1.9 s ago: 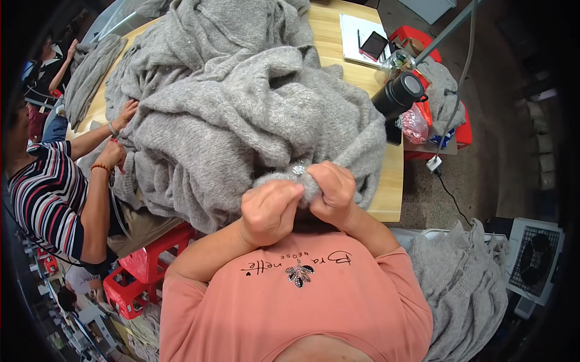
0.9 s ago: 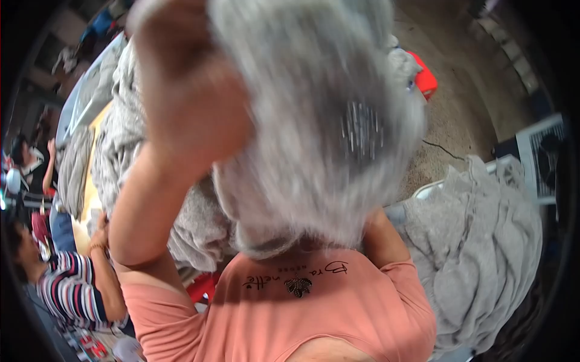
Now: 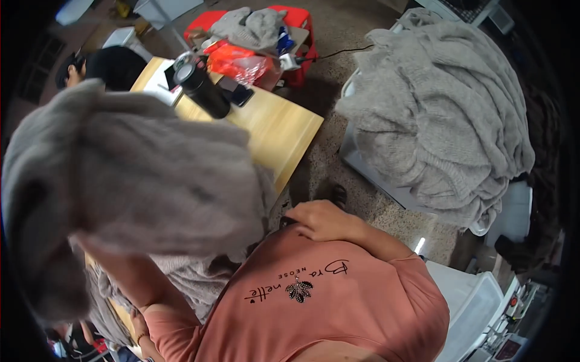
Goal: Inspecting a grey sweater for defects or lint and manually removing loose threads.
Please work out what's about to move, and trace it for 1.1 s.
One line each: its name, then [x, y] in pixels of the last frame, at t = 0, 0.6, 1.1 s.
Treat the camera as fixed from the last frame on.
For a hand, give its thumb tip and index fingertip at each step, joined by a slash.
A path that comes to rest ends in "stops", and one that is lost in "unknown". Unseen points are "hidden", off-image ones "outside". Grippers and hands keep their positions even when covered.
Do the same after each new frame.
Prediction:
grey knit sweater: [136, 176] outside [469, 90]
left hand: [197, 160]/[188, 167] outside [484, 102]/[486, 84]
right hand: [298, 231]/[287, 216] [372, 194]/[367, 186] [405, 193]/[396, 183]

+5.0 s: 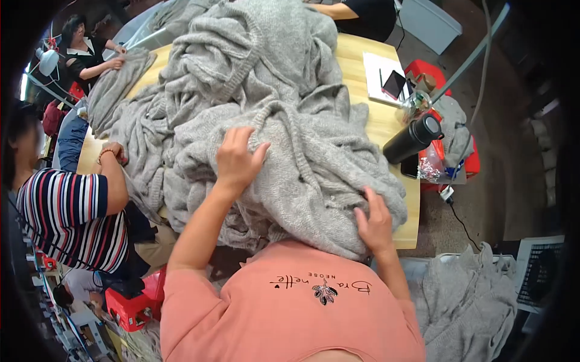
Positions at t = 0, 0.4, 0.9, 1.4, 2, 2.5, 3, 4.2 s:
grey knit sweater: [308, 176] [305, 172] [318, 177] [318, 177] [323, 176] [321, 178] [317, 172] [292, 175]
left hand: [268, 146]/[256, 128] [253, 158]/[250, 151] [290, 182]/[292, 179] [303, 204]/[307, 199] [306, 194]/[306, 195] [313, 202]/[315, 204] [295, 202]/[304, 195] [308, 199]/[309, 197]
right hand: [359, 211]/[367, 188] [323, 200]/[315, 176] [339, 190]/[334, 180] [326, 218]/[319, 208] [404, 173]/[407, 166] [325, 210]/[323, 207] [316, 201]/[311, 191] [315, 198]/[314, 193]

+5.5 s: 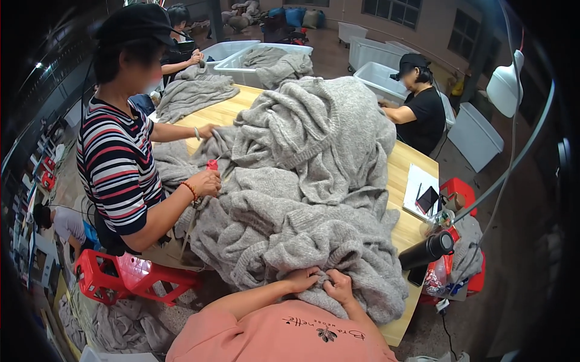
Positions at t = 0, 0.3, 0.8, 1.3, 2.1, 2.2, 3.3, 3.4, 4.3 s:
grey knit sweater: [331, 253] [330, 254] [332, 255] [333, 257] [335, 259] [336, 259] [343, 257] stops

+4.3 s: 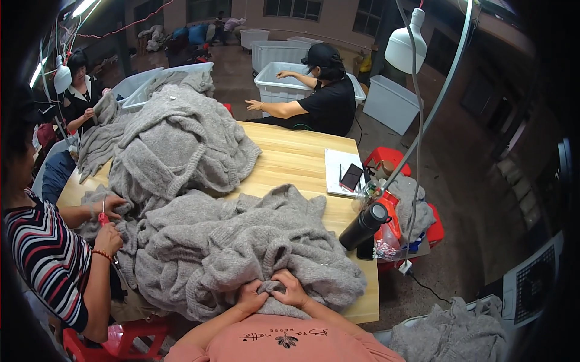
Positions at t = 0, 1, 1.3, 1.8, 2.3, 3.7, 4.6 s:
grey knit sweater: [276, 258] [243, 231] [218, 180] [133, 173] [261, 231] [281, 266] [279, 272]
left hand: [268, 292]/[264, 288] [104, 117]/[116, 108] outside outside unknown
right hand: [274, 290]/[274, 280] [276, 309]/[277, 278] [289, 292]/[304, 265] [287, 283]/[321, 250] [383, 286]/[377, 274] [331, 276]/[340, 257] [301, 278]/[300, 276]

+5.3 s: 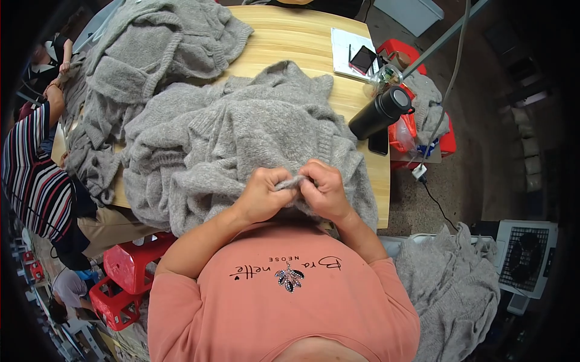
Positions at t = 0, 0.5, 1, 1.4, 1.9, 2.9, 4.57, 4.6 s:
grey knit sweater: [276, 163] [279, 161] [278, 159] [274, 158] [264, 155] [269, 151] [266, 153] [258, 151]
left hand: [290, 189]/[290, 189] [271, 161]/[275, 161] [250, 154]/[253, 155] [292, 182]/[287, 188] [298, 178]/[299, 185] [286, 186]/[290, 178] stops
right hand: [303, 183]/[300, 180] [318, 187]/[319, 173] [319, 193]/[314, 181] [334, 218]/[334, 221] [309, 194]/[302, 189] [306, 188]/[294, 181] [297, 195]/[280, 165] [296, 193]/[284, 171]

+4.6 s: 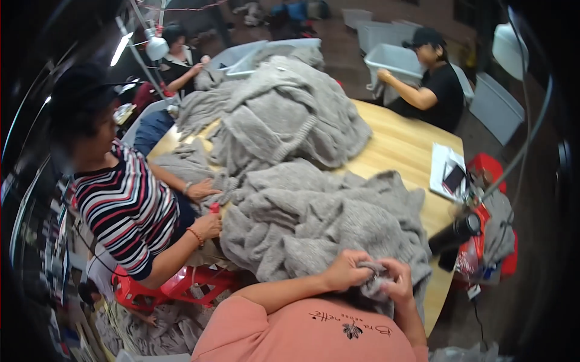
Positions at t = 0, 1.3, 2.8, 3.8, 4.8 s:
grey knit sweater: [358, 240] [365, 235] [385, 246] [390, 261] [387, 260]
left hand: [370, 270]/[372, 268] [360, 255]/[360, 256] [374, 266]/[372, 270] [365, 277]/[370, 273] [361, 268]/[362, 265]
right hand: [375, 279]/[372, 261] [377, 292]/[383, 280] [378, 280]/[376, 275] [373, 281]/[367, 274] [397, 267]/[396, 263]

